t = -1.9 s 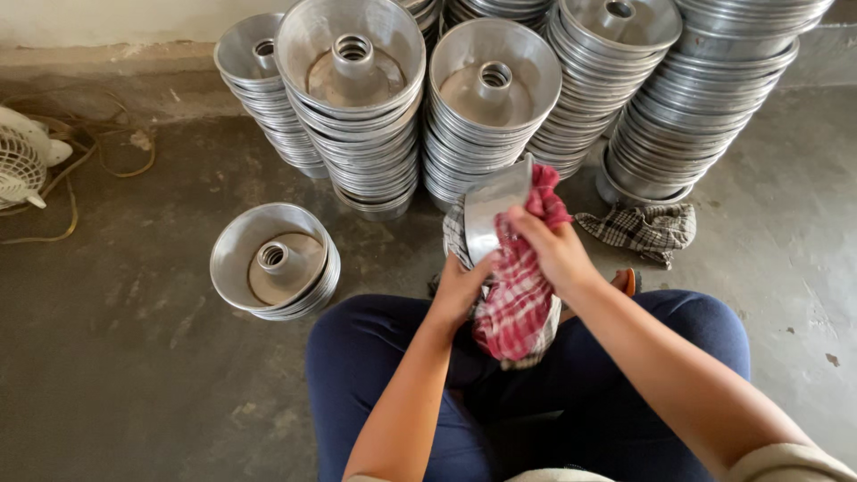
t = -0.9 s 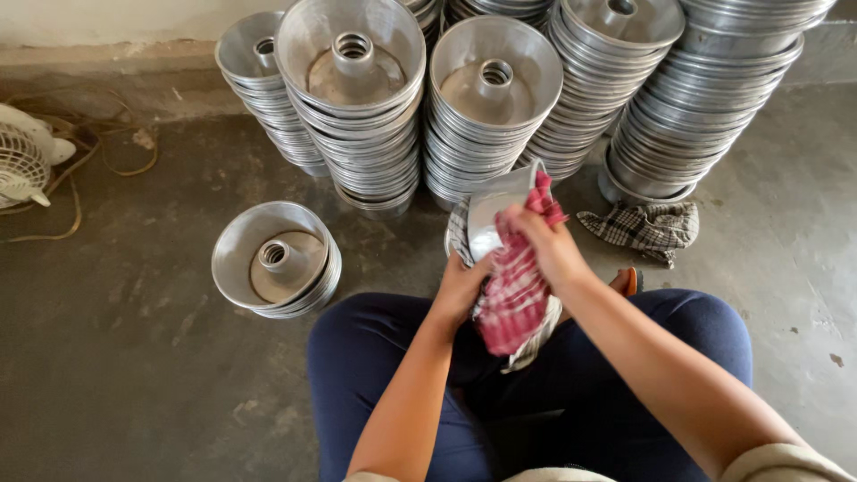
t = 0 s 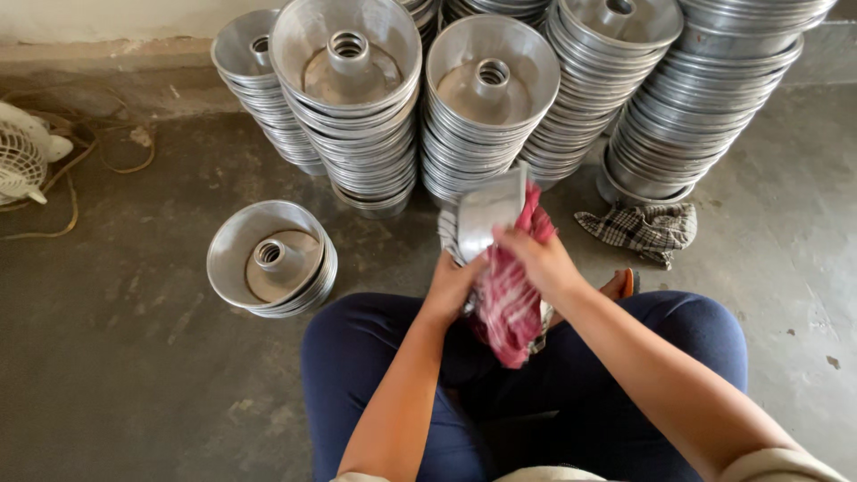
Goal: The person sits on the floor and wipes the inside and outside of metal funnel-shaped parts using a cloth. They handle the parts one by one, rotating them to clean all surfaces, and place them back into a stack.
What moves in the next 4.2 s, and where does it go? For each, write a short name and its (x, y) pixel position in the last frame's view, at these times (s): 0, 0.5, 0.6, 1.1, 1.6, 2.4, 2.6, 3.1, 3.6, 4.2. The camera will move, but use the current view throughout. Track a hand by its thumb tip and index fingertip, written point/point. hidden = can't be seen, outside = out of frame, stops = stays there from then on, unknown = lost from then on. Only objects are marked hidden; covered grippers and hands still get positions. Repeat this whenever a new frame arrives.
aluminium tube cake pan: (491, 217) (496, 217) (503, 233) (482, 235) (424, 186) (267, 252) stops
red and checkered cloth bunch: (512, 292) (514, 286) (495, 310) (545, 216) (511, 242) (382, 236) (494, 206) (565, 137) (561, 149) (556, 160)
black and white checkered cloth: (449, 232) (455, 235) (445, 236) (430, 242) (445, 283) (464, 253) (408, 247) (431, 250) (430, 250) (447, 95)
left hand: (477, 249)/(474, 238) (481, 251)/(480, 233) (472, 246)/(472, 232) (430, 225)/(443, 215) (370, 242)/(393, 216) (378, 243)/(402, 222) (367, 245)/(389, 227) (384, 235)/(408, 224) (384, 234)/(407, 224) (463, 94)/(433, 92)
right hand: (487, 251)/(484, 239) (491, 237)/(487, 231) (476, 269)/(475, 256) (547, 235)/(527, 212) (478, 197)/(476, 170) (367, 200)/(368, 200) (501, 142)/(501, 137) (544, 103)/(567, 97) (556, 81)/(570, 75) (553, 89)/(571, 78)

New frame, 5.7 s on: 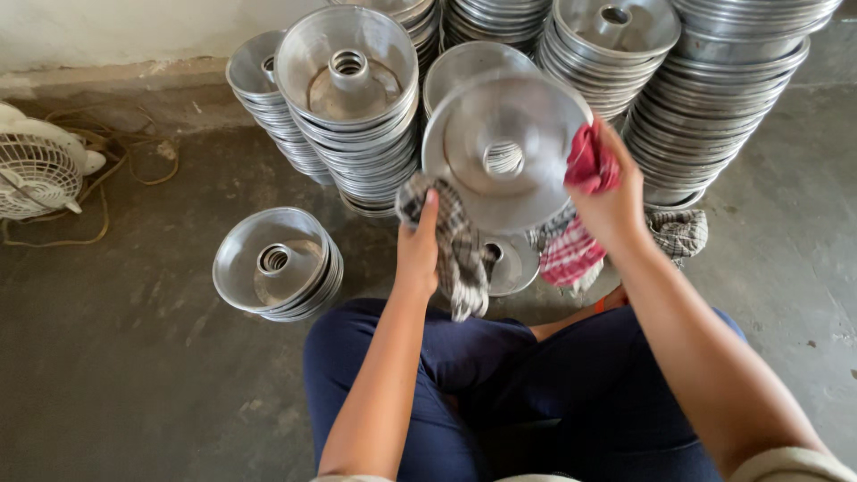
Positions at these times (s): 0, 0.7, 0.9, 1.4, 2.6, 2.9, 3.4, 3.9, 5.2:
aluminium tube cake pan: (506, 153) (497, 216) (494, 224) (508, 216) (535, 208) (541, 197) (515, 238) (510, 245) (496, 243)
red and checkered cloth bunch: (576, 221) (552, 262) (546, 266) (556, 264) (587, 292) (586, 285) (585, 276) (613, 234) (477, 230)
black and white checkered cloth: (449, 241) (438, 269) (421, 261) (419, 252) (445, 264) (434, 234) (416, 243) (423, 263) (423, 262)
left hand: (432, 195)/(436, 189) (408, 234)/(405, 244) (394, 236)/(399, 236) (393, 230)/(406, 236) (397, 247)/(424, 230) (428, 243)/(434, 233) (427, 241)/(465, 228) (455, 249)/(476, 246) (469, 268)/(475, 259)
right hand: (571, 174)/(590, 112) (547, 258)/(549, 210) (540, 256)/(541, 220) (553, 253)/(558, 214) (584, 246)/(588, 230) (592, 241)/(597, 227) (577, 250)/(584, 202) (612, 207)/(626, 183) (467, 238)/(465, 231)

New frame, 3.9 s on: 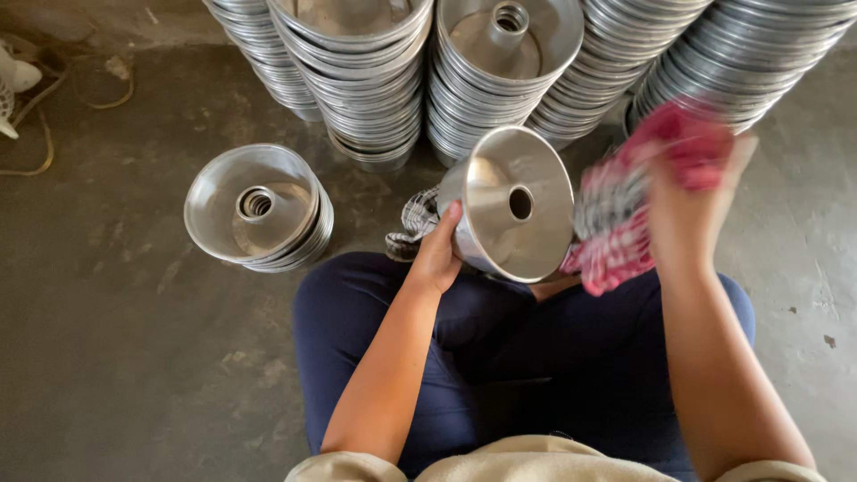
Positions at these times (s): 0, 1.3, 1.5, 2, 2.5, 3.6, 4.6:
aluminium tube cake pan: (510, 204) (495, 202) (480, 203) (488, 198) (493, 190) (506, 198) (499, 199)
red and checkered cloth bunch: (636, 194) (479, 187) (473, 243) (478, 230) (487, 236) (506, 202) (506, 176)
black and white checkered cloth: (416, 222) (416, 220) (402, 211) (414, 212) (417, 207) (426, 201) (439, 208)
left hand: (452, 207)/(472, 204) (465, 228)/(471, 219) (434, 209)/(452, 206) (446, 213)/(458, 205) (442, 204)/(463, 213) (473, 214)/(475, 212) (483, 203)/(484, 204)
right hand: (639, 164)/(656, 137) (469, 195)/(464, 187) (470, 296)/(465, 259) (464, 270)/(461, 259) (476, 273)/(470, 253) (516, 243)/(512, 205) (486, 207)/(500, 178)

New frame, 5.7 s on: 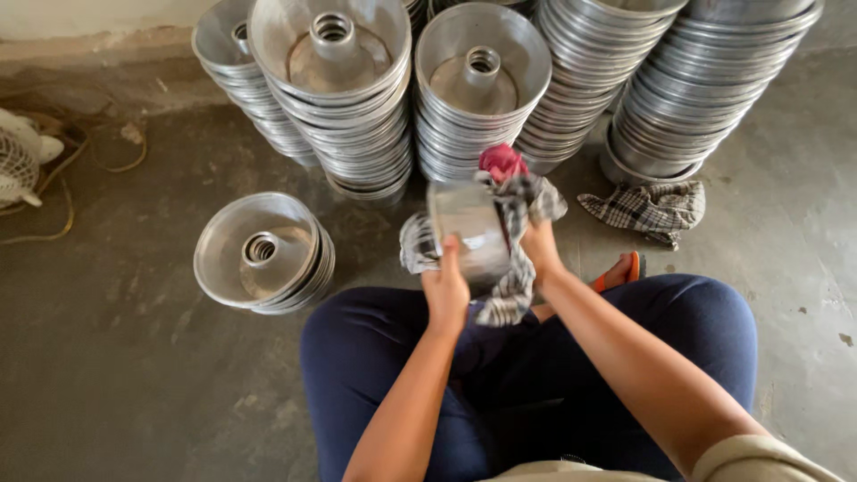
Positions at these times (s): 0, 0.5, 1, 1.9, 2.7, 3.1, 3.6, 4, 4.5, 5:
aluminium tube cake pan: (469, 234) (482, 235) (457, 220) (440, 210) (210, 228) (248, 240) stops
red and checkered cloth bunch: (513, 221) (528, 245) (508, 230) (521, 294) (347, 227) (351, 244) (520, 212) (547, 239) (647, 130) (557, 256)
black and white checkered cloth: (419, 242) (432, 240) (439, 252) (364, 247) (445, 255) (442, 257) (439, 265) (402, 258) (404, 253) (413, 248)
left hand: (445, 240)/(460, 247) (454, 236)/(465, 249) (493, 263)/(491, 263) (371, 229)/(393, 209) (409, 237)/(433, 237) (423, 251)/(440, 254) (414, 230)/(426, 234) (409, 225)/(417, 241) (427, 226)/(433, 239) (449, 246)/(442, 250)
right hand: (506, 214)/(499, 202) (549, 195)/(531, 206) (507, 224)/(506, 203) (518, 245)/(493, 251) (291, 265)/(281, 264) (306, 264)/(290, 259) (510, 180)/(520, 167) (552, 230)/(579, 220) (759, 92)/(739, 80) (537, 217)/(560, 217)

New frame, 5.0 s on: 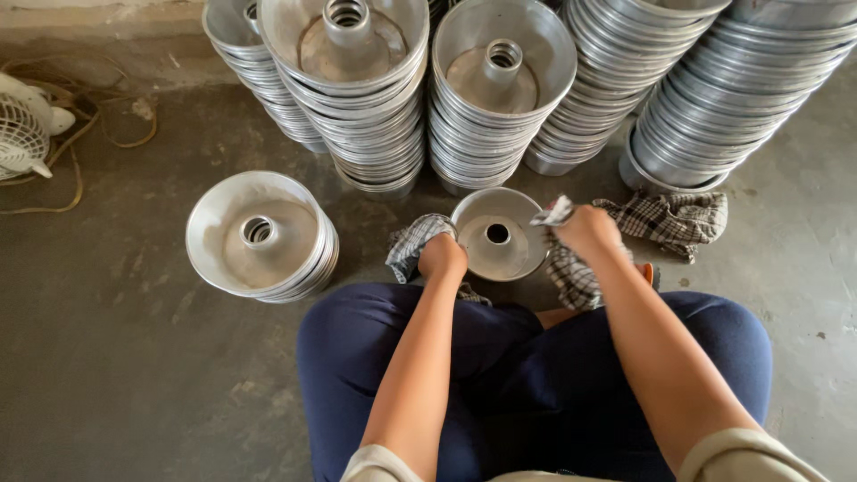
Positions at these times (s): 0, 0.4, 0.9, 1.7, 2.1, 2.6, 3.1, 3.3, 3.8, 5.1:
aluminium tube cake pan: (503, 56) (503, 56) (503, 56) (499, 50) (499, 43) (511, 26) (572, 81) (556, 140) (510, 231) (495, 204)
red and checkered cloth bunch: (569, 261) (566, 258) (569, 136) (582, 125) (576, 120) (585, 115) (631, 187) (618, 227) (590, 281) (630, 208)
black and white checkered cloth: (420, 245) (415, 237) (413, 233) (406, 209) (413, 202) (414, 205) (407, 207) (407, 211) (410, 208) (414, 214)
left hand: (457, 245)/(450, 249) (449, 236)/(442, 241) (421, 216)/(434, 229) (412, 209)/(415, 212) (413, 207)/(416, 200) (427, 209)/(426, 203) (413, 213)/(417, 202) (407, 211)/(411, 198) (406, 212)/(411, 202) (430, 202)/(453, 195)
right hand: (550, 220)/(574, 221) (544, 218)/(559, 207) (552, 90)/(590, 76) (563, 70)/(601, 66) (580, 38)/(584, 46) (601, 16)/(597, 9) (639, 139)/(672, 107) (614, 204)/(642, 176) (580, 261)/(591, 249) (628, 165)/(652, 143)

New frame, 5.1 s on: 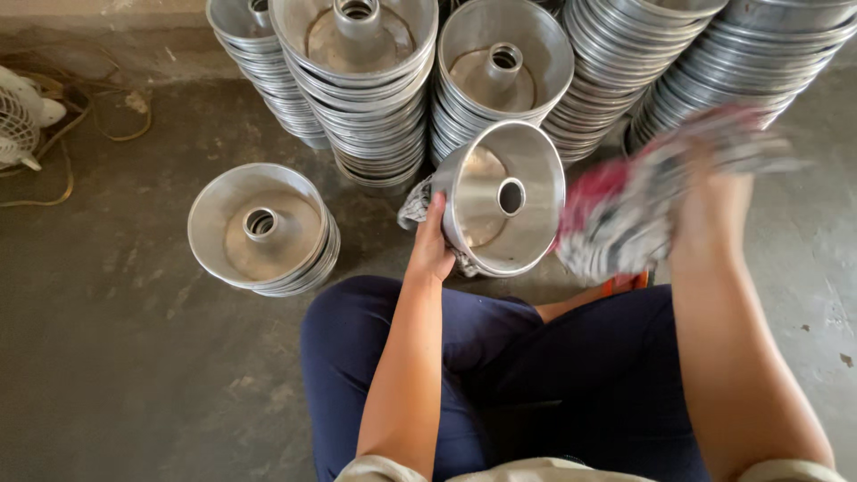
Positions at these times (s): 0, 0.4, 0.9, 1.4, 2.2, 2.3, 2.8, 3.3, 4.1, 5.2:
aluminium tube cake pan: (502, 198) (499, 218) (457, 177) (483, 206) (495, 201) (489, 199) (501, 206) (493, 208) (490, 210) (513, 219)
red and checkered cloth bunch: (636, 201) (523, 194) (512, 195) (513, 159) (493, 242) (491, 245) (494, 250) (498, 263) (538, 183) (526, 261)
black and white checkered cloth: (420, 208) (428, 198) (398, 184) (431, 203) (419, 201) (412, 206) (421, 197) (418, 200) (429, 211) (443, 204)
left hand: (437, 195)/(458, 190) (462, 204)/(469, 191) (452, 205)/(428, 181) (477, 224)/(468, 207) (449, 214)/(448, 199) (442, 209)/(450, 199) (442, 203)/(457, 199) (443, 207)/(449, 197) (473, 219)/(473, 216) (480, 223)/(478, 215)
right hand: (635, 160)/(658, 139) (491, 209)/(490, 183) (512, 198)/(498, 196) (471, 191)/(467, 191) (459, 264)/(459, 244) (462, 263)/(461, 234) (461, 266)/(465, 227) (472, 270)/(482, 226) (477, 240)/(478, 227) (485, 271)/(499, 266)

